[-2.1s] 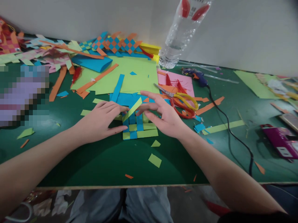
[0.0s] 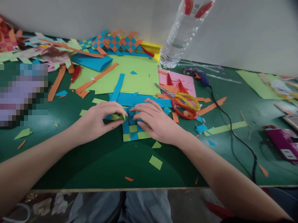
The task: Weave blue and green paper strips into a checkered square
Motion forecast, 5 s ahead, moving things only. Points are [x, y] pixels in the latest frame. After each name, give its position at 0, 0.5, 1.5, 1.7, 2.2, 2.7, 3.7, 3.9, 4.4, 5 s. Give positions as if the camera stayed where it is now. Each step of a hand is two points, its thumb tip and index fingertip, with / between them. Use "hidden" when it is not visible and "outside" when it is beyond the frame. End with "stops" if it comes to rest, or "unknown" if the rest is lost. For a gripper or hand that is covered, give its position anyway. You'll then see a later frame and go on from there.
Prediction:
short green paper strip: [121, 116] [124, 116] [129, 115] [129, 115] [137, 115] [137, 115] [140, 116] [140, 115] [141, 115] [139, 113]
long green paper strip: [84, 113] [84, 113] [84, 113] [90, 107] [94, 105] stops
left hand: [125, 119]/[124, 119] [127, 122]/[125, 118] [128, 121]/[125, 117] [129, 123]/[126, 117] [131, 132]/[129, 117] [131, 133]/[130, 115] [129, 131]/[134, 125] [128, 127]/[135, 121] [128, 130]/[135, 125] [127, 127]/[136, 121]
right hand: [138, 122]/[133, 124] [140, 118]/[135, 114] [135, 127]/[138, 112] [136, 127]/[138, 113] [136, 126]/[139, 113] [137, 127]/[138, 115] [137, 126]/[133, 121] [137, 127]/[133, 123] [137, 126]/[131, 121] [137, 126]/[134, 123]

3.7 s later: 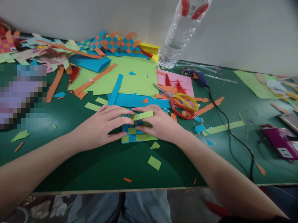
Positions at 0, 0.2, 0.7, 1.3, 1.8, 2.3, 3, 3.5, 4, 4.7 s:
short green paper strip: [139, 116] [138, 116] [139, 116] [137, 114] [136, 113] [135, 112] [136, 112] [136, 112] [136, 114] [132, 123]
left hand: [127, 132]/[132, 126] [126, 128]/[133, 121] [126, 130]/[133, 125] [125, 128]/[134, 122] [125, 127]/[134, 120] [126, 127]/[133, 120] [122, 123]/[133, 120] [123, 124]/[134, 120] [122, 124]/[128, 125] [118, 122]/[126, 126]
right hand: [135, 127]/[131, 122] [135, 127]/[132, 123] [136, 127]/[130, 122] [136, 127]/[133, 124] [135, 127]/[135, 124] [135, 127]/[133, 124] [136, 127]/[138, 127] [134, 131]/[144, 129] [133, 139]/[143, 133] [134, 137]/[141, 131]

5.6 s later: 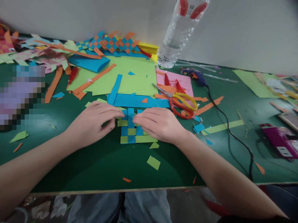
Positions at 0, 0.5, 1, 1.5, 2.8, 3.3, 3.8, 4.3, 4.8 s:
short green paper strip: [131, 123] [133, 124] [133, 124] [134, 124] [137, 124] stops
left hand: [114, 117]/[123, 119] [115, 117]/[118, 117] [116, 119]/[117, 121] [117, 121]/[118, 124] [119, 121]/[122, 123] [119, 120]/[123, 119] [117, 126]/[123, 130] [120, 127]/[125, 131] [121, 130]/[129, 133]
right hand: [141, 121]/[136, 123] [131, 144]/[132, 120] [132, 146]/[129, 119] [132, 146]/[129, 120] [132, 146]/[130, 120] [133, 146]/[133, 122] stops

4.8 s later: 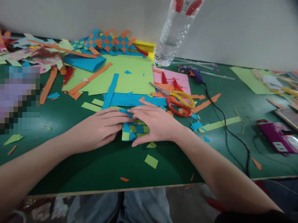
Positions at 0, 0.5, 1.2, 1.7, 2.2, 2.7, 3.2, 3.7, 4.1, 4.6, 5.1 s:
blue and green woven paper piece: [135, 128] [137, 116] [119, 89] [118, 91] [118, 91] [104, 80] [96, 71] [92, 66] [94, 68] [97, 71] [102, 77]
short green paper strip: [136, 123] [129, 112] [119, 96] [119, 97] [120, 97] [108, 85] [101, 79] [97, 76] [99, 77] [101, 78] [106, 82]
narrow blue paper strip: [111, 90] [111, 88] [103, 114] [104, 117] [105, 118] [106, 114] [106, 109] [120, 103] [126, 95] stops
long green paper strip: [91, 107] [91, 107] [135, 116] [136, 109] stops
long green paper strip: [99, 102] [99, 102] [124, 103] [125, 104] [133, 100] [125, 109] [129, 105] [134, 99] [138, 97] [143, 97] [143, 97]
wide blue paper strip: [132, 100] [132, 100] [132, 100] [132, 100] [132, 100] [130, 100] [126, 98] [137, 103] stops
left hand: [118, 130]/[125, 132] [114, 121]/[122, 123] [106, 104]/[110, 101] [108, 103]/[111, 101] [108, 104]/[111, 101] [97, 98]/[98, 94] [89, 96]/[86, 97] [85, 94]/[85, 90] [87, 94]/[90, 86] [88, 95]/[86, 96] [93, 97]/[97, 93]
right hand: [129, 146]/[131, 122] [161, 89]/[143, 99] [146, 99]/[144, 104] [131, 120]/[122, 104] [132, 118]/[123, 108] [136, 108]/[129, 104] [143, 105]/[139, 99] [160, 97]/[153, 91] [157, 98]/[152, 96] [131, 122]/[132, 110] [131, 122]/[132, 104]

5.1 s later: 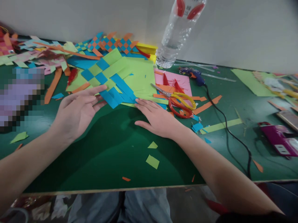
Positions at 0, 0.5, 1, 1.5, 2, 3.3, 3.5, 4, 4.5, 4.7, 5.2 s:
blue and green woven paper piece: [107, 79] [108, 80] [125, 91] [130, 97] [127, 100] [120, 120] [120, 119] [118, 117] [118, 118] [119, 118] [115, 115]
short green paper strip: [110, 84] [112, 85] [130, 96] [131, 99] [130, 103] [121, 118] [122, 117] [120, 116] [121, 117] [120, 117] [117, 115]
left hand: [97, 98]/[101, 94] [98, 98]/[100, 97] [111, 115]/[123, 100] [112, 124]/[122, 105] [112, 105]/[108, 83] [117, 112]/[116, 112] [116, 112]/[116, 110] [115, 109]/[114, 108] [114, 110]/[111, 114] [113, 109]/[110, 114] [110, 106]/[109, 104]
right hand: [133, 123]/[134, 105] [132, 125]/[132, 106] [134, 111]/[135, 109] [136, 112]/[138, 109] [141, 108]/[146, 112] [135, 115]/[149, 120] [135, 116]/[149, 120] [130, 124]/[142, 121] [134, 121]/[140, 124] [134, 118]/[145, 124] [131, 127]/[137, 124]

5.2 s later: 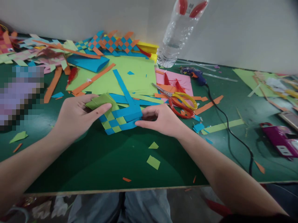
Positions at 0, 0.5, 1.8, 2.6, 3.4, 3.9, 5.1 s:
blue and green woven paper piece: [115, 115] [115, 114] [113, 101] [120, 104] [128, 101] [131, 102] [130, 100]
short green paper strip: [118, 115] [118, 113] [113, 99] [121, 104] [127, 102] [131, 104] [130, 101]
left hand: [111, 105]/[110, 103] [109, 104]/[108, 102] [103, 92]/[102, 88] [110, 99]/[109, 97] [119, 112]/[117, 104] [120, 113]/[115, 103] [113, 108]/[112, 100]
right hand: [132, 127]/[138, 124] [134, 122]/[138, 125] [125, 133]/[127, 119] [118, 137]/[130, 139] [132, 122]/[137, 129] [130, 121]/[134, 126] [132, 119]/[138, 124]

